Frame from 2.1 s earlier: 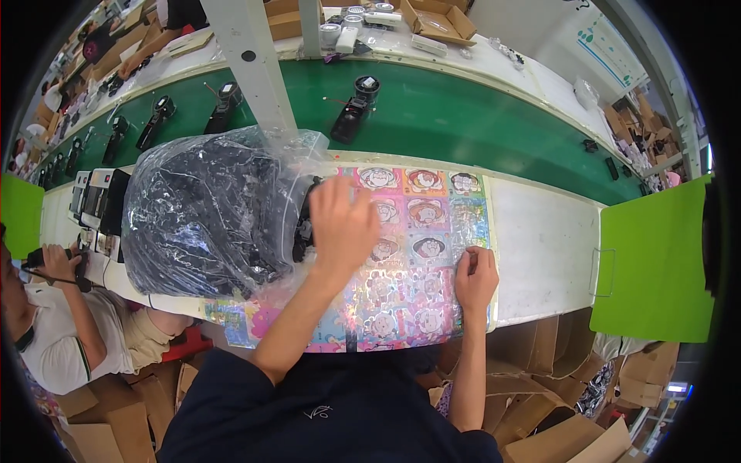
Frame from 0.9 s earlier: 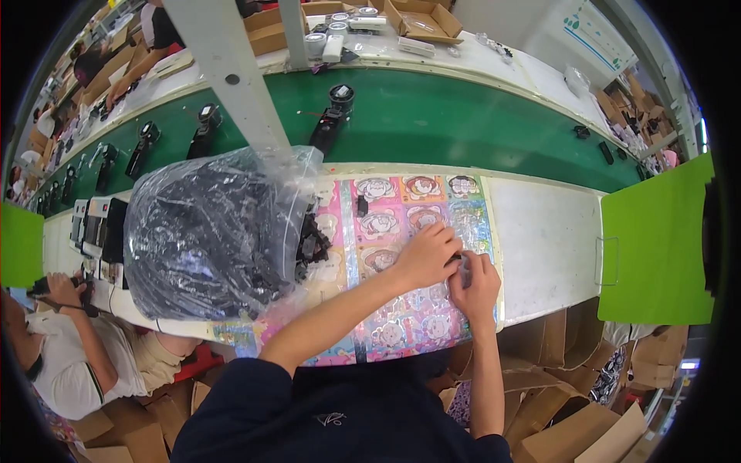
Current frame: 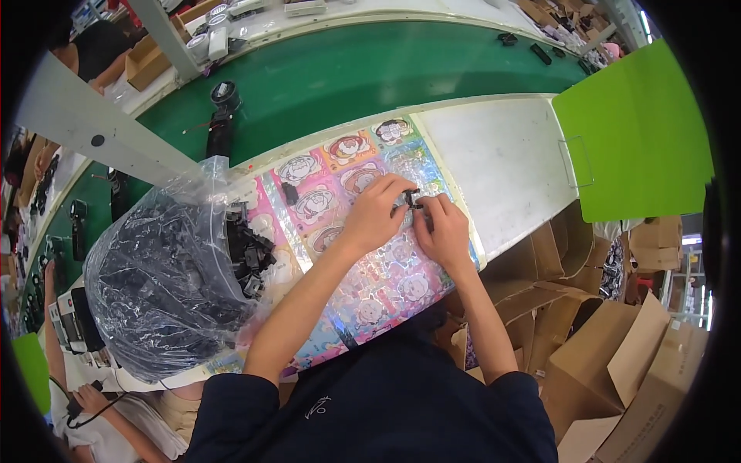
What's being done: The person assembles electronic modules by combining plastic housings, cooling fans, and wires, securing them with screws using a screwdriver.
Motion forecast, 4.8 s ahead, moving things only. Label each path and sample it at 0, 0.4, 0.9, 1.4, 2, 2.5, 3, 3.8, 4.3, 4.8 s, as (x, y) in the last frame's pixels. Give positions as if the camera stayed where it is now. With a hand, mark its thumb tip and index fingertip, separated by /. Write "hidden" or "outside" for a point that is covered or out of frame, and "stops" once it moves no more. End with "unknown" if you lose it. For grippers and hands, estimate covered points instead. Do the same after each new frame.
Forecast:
small black plastic housing piece: (411, 199) (423, 196) (375, 116) (353, 139) (352, 153) (343, 157) (342, 162) (357, 153) (352, 157) (346, 162)
small black plastic housing piece: (289, 193) (289, 193) (289, 193) (306, 178) (324, 163) (326, 162) stops
left hand: (405, 207)/(412, 187) (405, 209)/(411, 196) (334, 157)/(331, 137) (307, 198)/(312, 170) (327, 180)/(315, 154) (323, 180)/(323, 150) (332, 180)/(325, 157) stops
right hand: (416, 213)/(421, 203) (423, 204)/(433, 193) (365, 126)/(384, 106) (350, 150)/(353, 131) (353, 167)/(352, 139) (348, 168)/(343, 148) (347, 162)/(345, 151) (361, 152)/(349, 145) (356, 167)/(346, 146) (356, 168)/(339, 152)

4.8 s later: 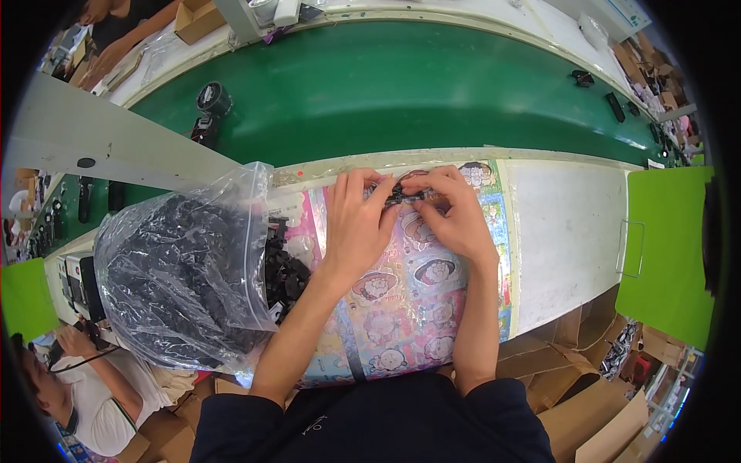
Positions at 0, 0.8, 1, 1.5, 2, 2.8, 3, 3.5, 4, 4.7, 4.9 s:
small black plastic housing piece: (412, 196) (414, 197) (410, 192) (409, 184) (413, 191) (418, 190) (418, 182) (408, 195) (410, 186) (417, 190) (418, 189)
small black plastic housing piece: (394, 198) (396, 203) (395, 201) (399, 199) (406, 200) (398, 198) (397, 198) (393, 198) (396, 196) (408, 204) (405, 203)
right hand: (422, 204)/(407, 182) (424, 206)/(407, 182) (413, 206)/(414, 165) (385, 210)/(414, 156) (387, 201)/(408, 170) (430, 207)/(427, 173) (423, 197)/(429, 178) (424, 198)/(418, 189) (412, 201)/(425, 169) (388, 202)/(417, 165) (386, 203)/(416, 166)

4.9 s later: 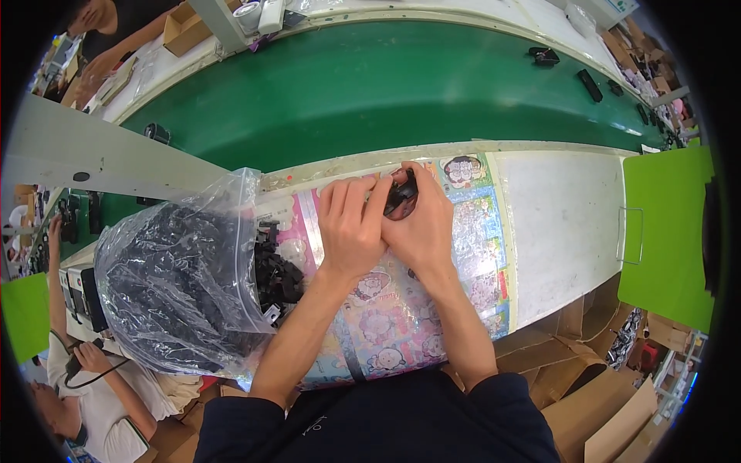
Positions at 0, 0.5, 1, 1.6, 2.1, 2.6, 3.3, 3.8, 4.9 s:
small black plastic housing piece: (393, 201) (393, 203) (394, 204) (396, 206) (394, 210) (394, 209) (401, 213) (407, 207) (391, 214)
left hand: (387, 206)/(388, 177) (386, 206)/(389, 179) (385, 210)/(386, 181) (389, 205)/(393, 175) (384, 211)/(393, 179) (383, 211)/(392, 179) (387, 213)/(396, 181) (372, 183)/(378, 165) (386, 191)/(388, 189)
right hand: (376, 202)/(404, 164) (374, 206)/(402, 165) (370, 207)/(400, 176) (375, 204)/(408, 179) (374, 212)/(401, 187) (373, 210)/(402, 188) (374, 205)/(400, 185) (375, 203)/(412, 183) (377, 205)/(402, 174)

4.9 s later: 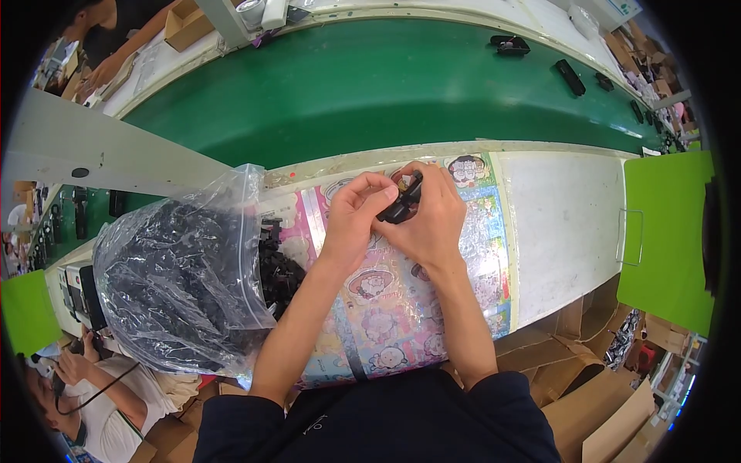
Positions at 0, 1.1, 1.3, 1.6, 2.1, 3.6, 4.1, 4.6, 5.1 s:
small black plastic housing piece: (410, 191) (413, 192) (414, 194) (411, 193) (411, 195) (410, 196) (410, 195) (410, 193) (387, 195)
small black plastic housing piece: (394, 212) (399, 214) (400, 215) (395, 213) (395, 215) (397, 215) (397, 214) (397, 213) (378, 209)
left hand: (389, 189)/(391, 187) (396, 191)/(394, 198) (394, 188)/(394, 199) (384, 184)/(392, 196) (393, 191)/(395, 197) (396, 197)/(397, 194) (395, 195)/(397, 193) (396, 193)/(396, 194) (376, 182)/(376, 182)
right hand: (379, 203)/(405, 172) (379, 205)/(404, 173) (380, 204)/(406, 174) (380, 206)/(405, 174) (375, 203)/(404, 182) (376, 203)/(407, 187) (375, 204)/(407, 187) (374, 203)/(404, 182) (364, 205)/(394, 171)

